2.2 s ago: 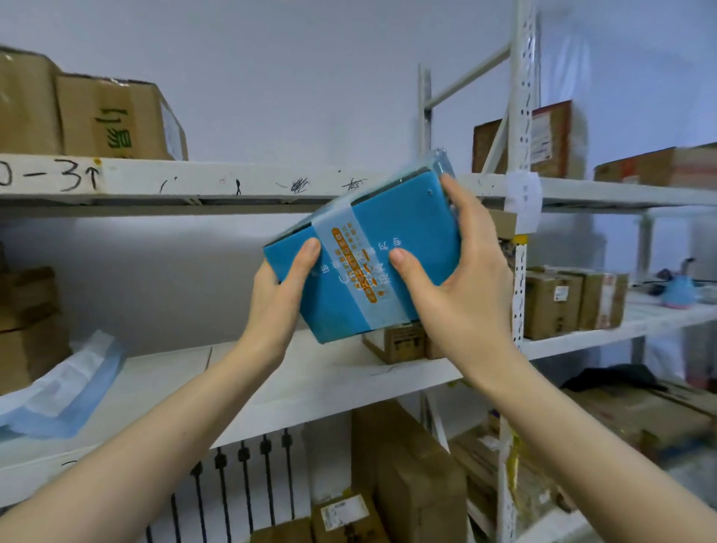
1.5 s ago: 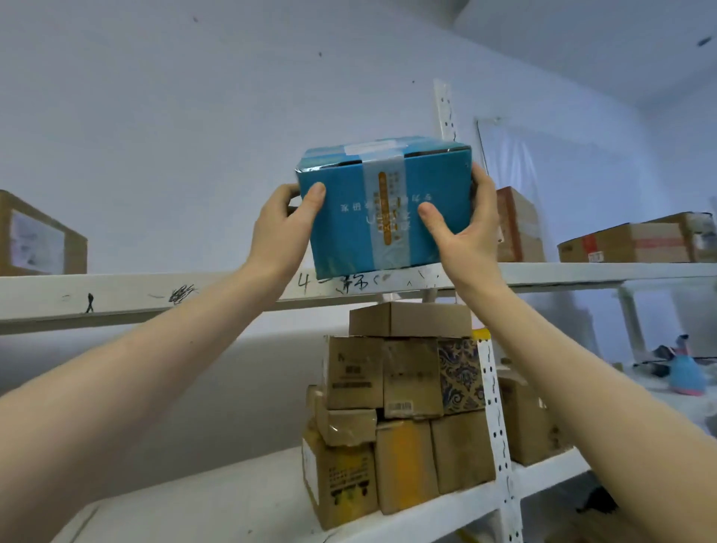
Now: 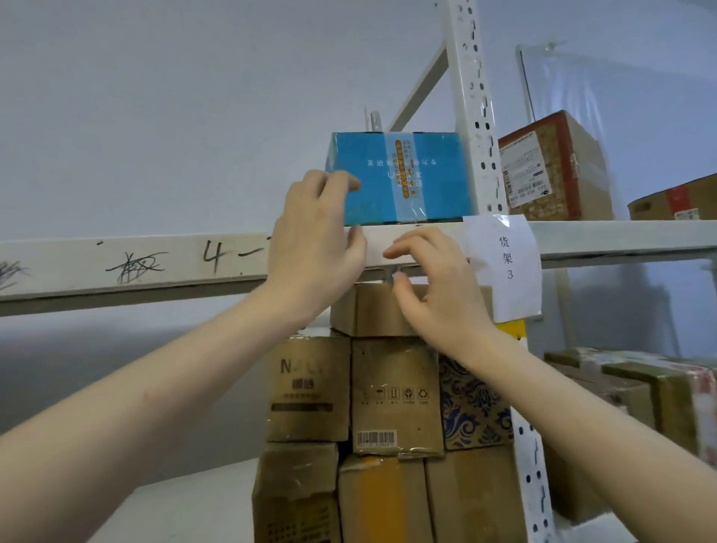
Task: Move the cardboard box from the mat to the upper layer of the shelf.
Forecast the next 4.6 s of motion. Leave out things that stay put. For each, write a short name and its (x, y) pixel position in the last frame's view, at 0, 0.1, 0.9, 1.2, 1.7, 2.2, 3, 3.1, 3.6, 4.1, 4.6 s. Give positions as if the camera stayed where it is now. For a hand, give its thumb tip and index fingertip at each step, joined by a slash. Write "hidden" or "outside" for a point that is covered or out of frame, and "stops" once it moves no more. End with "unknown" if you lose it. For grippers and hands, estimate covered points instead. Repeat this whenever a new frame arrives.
flat plain brown box: (379, 310) (379, 310) (290, 317) (170, 312) (17, 235) (115, 37) (368, 85) (372, 90) (396, 107) (394, 113) (394, 113)
left hand: (356, 223)/(354, 181) (353, 263)/(355, 230) (249, 355)/(266, 281) (195, 364)/(199, 276) (20, 265)/(21, 109) outside (308, 149)/(311, 72) (327, 158)/(318, 83) (354, 171)/(346, 117) (349, 197)/(341, 140) (287, 344)/(295, 314)
right hand: (396, 274)/(387, 255) (374, 308)/(370, 273) (324, 344)/(314, 276) (195, 356)/(204, 251) (119, 269)/(148, 107) (237, 21)/outside (396, 109)/(385, 40) (390, 113)/(386, 41) (399, 142)/(409, 89) (385, 179)/(387, 142) (323, 337)/(322, 303)

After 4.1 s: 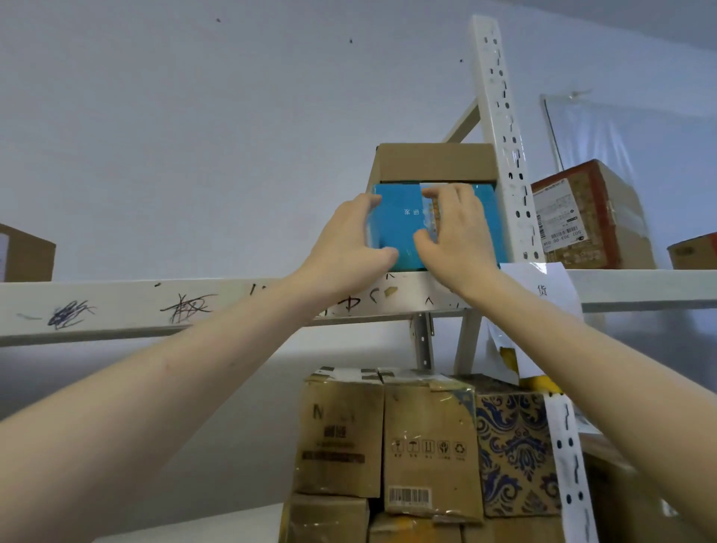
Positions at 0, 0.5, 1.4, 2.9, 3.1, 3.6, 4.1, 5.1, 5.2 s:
NALY cardboard box: (339, 433) (339, 433) (299, 418) (86, 381) (82, 325) outside (101, 138) (263, 227) (265, 228)
slim long cardboard box: (326, 519) (326, 519) (326, 519) (268, 511) (270, 495) (371, 226) (318, 210) (334, 252) (338, 253)
left hand: (390, 245)/(383, 192) (325, 390)/(333, 360) (330, 455)/(244, 410) (25, 439)/outside outside outside (144, 149)/(0, 121) (247, 256)/(210, 197) (250, 259)/(213, 201)
right hand: (422, 227)/(425, 192) (361, 385)/(360, 350) (307, 541)/(348, 464) outside/(296, 424) (272, 534)/(351, 387) (429, 252)/(561, 166) (290, 233)/(379, 179) (328, 247)/(354, 226) (334, 247)/(360, 223)

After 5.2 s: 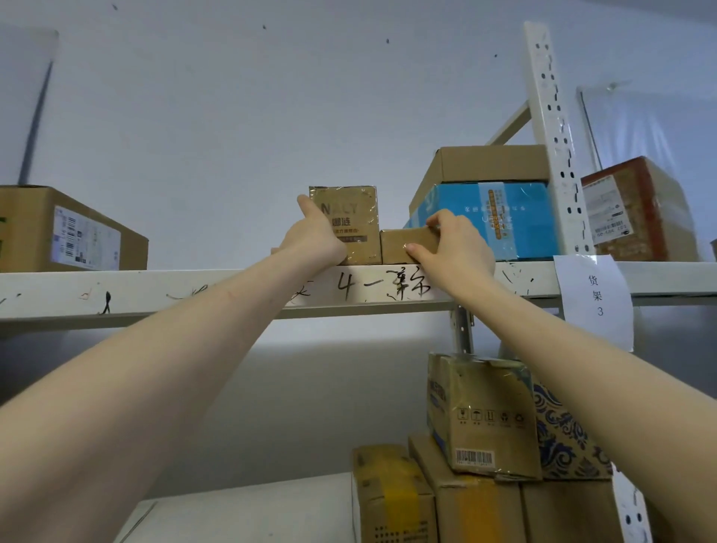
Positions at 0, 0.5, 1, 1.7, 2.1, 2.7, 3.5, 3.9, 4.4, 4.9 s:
NALY cardboard box: (344, 224) (350, 224) (352, 226) (352, 226) (352, 226) (352, 226) (352, 226) (352, 226) (348, 229) (323, 227)
cardboard box with blue pet logo: (484, 415) (484, 415) (484, 415) (480, 407) (473, 407) (499, 450) (434, 195) (397, 88) (396, 119) (374, 169)
left hand: (334, 251)/(301, 201) (342, 255)/(311, 213) (432, 283)/(428, 247) (437, 412)/(433, 378) (430, 396)/(428, 367) (523, 391)/(470, 314) (403, 174)/(392, 103) (290, 222)/(280, 171) (345, 213)/(329, 187) (308, 221)/(296, 196)
right hand: (407, 241)/(428, 220) (440, 248)/(428, 245) (496, 320)/(501, 304) (441, 404)/(501, 352) (432, 395)/(489, 336) (548, 388)/(518, 291) (480, 240)/(459, 210) (395, 121)/(479, 107) (379, 144)/(470, 82) (355, 186)/(421, 130)

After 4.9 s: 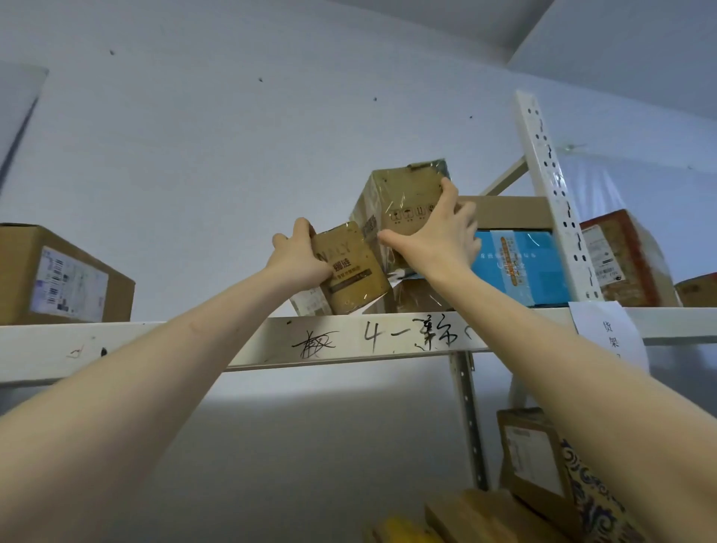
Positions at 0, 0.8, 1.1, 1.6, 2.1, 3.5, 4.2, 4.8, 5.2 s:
NALY cardboard box: (342, 272) (355, 277) (360, 275) (354, 274) stops
cardboard box with blue pet logo: (401, 215) (414, 228) (416, 229) (421, 238) stops
small printed box with yellow tape: (403, 531) (403, 531) (403, 531) (403, 531) (403, 531) outside (379, 427) (323, 183) (244, 239)
left hand: (325, 265)/(312, 240) (342, 271)/(321, 241) (349, 271)/(329, 249) (437, 333)/(434, 295) (440, 508)/(426, 468) outside/(372, 514) (411, 367)/(348, 322) (154, 288)/(141, 223) (159, 310)/(156, 256)
right hand: (378, 231)/(443, 179) (413, 251)/(448, 227) (426, 278)/(431, 261) (464, 352)/(463, 325) (476, 480)/(465, 454) outside/(379, 494) (508, 461)/(450, 360) (307, 207)/(412, 203) (199, 264)/(288, 220)

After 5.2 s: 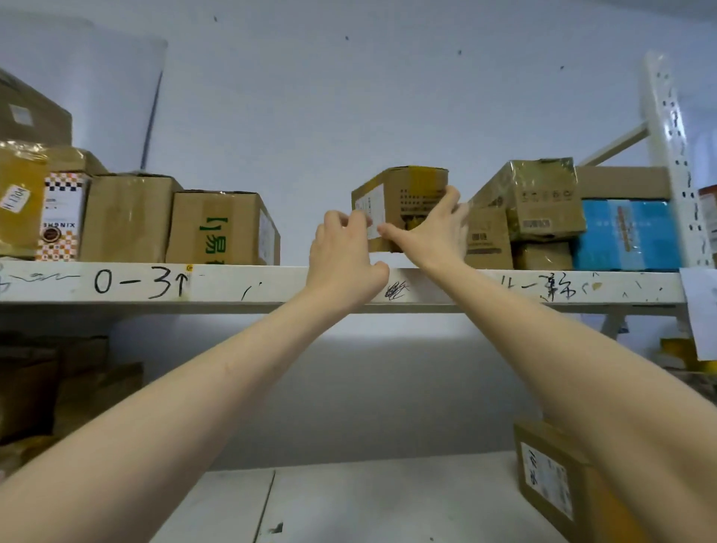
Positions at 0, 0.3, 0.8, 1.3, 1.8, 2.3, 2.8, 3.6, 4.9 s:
small printed box with yellow tape: (400, 206) (419, 230) (413, 230) (425, 234) stops
cardboard box with orange tape: (571, 487) (571, 487) (571, 487) (571, 487) (590, 501) (533, 473) (476, 504) (410, 219) (358, 229)
left hand: (377, 259)/(366, 220) (383, 268)/(380, 234) (419, 292)/(416, 262) (513, 376)/(509, 342) (583, 465)/(571, 433) (534, 477)/(518, 451) (525, 536)/(489, 406) (305, 269)/(280, 192) (331, 313)/(320, 268)
right hand: (380, 226)/(443, 192) (387, 245)/(454, 223) (436, 252)/(449, 248) (551, 337)/(550, 344) (583, 467)/(624, 438) (536, 488)/(577, 419) (526, 499)/(512, 386) (463, 232)/(489, 219) (362, 243)/(385, 235)

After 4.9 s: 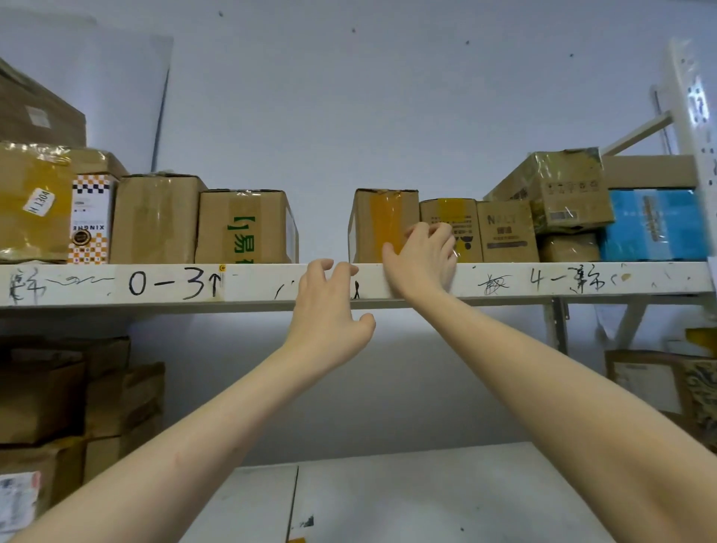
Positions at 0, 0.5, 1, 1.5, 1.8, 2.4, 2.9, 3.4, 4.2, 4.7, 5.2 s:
box with blue ornamental pattern: (661, 390) (661, 390) (661, 390) (699, 394) (656, 376) (508, 438) (379, 219) (340, 146) (322, 225) stops
left hand: (369, 310)/(355, 266) (459, 358)/(449, 313) (610, 420)/(586, 374) (655, 412)/(620, 372) (636, 399)/(604, 352) (591, 414)/(539, 353) (301, 290)/(256, 205) (274, 285)/(252, 228) (290, 302)/(279, 256) (354, 365)/(358, 320) (512, 445)/(497, 404)
right hand: (391, 239)/(413, 231) (475, 347)/(474, 323) (671, 402)/outside (676, 400)/outside (662, 387)/(712, 333) (620, 418)/(537, 335) (428, 235)/(482, 197) (315, 156)/(384, 96) (315, 216)/(338, 190) (380, 315)/(386, 294) (591, 439)/(640, 406)

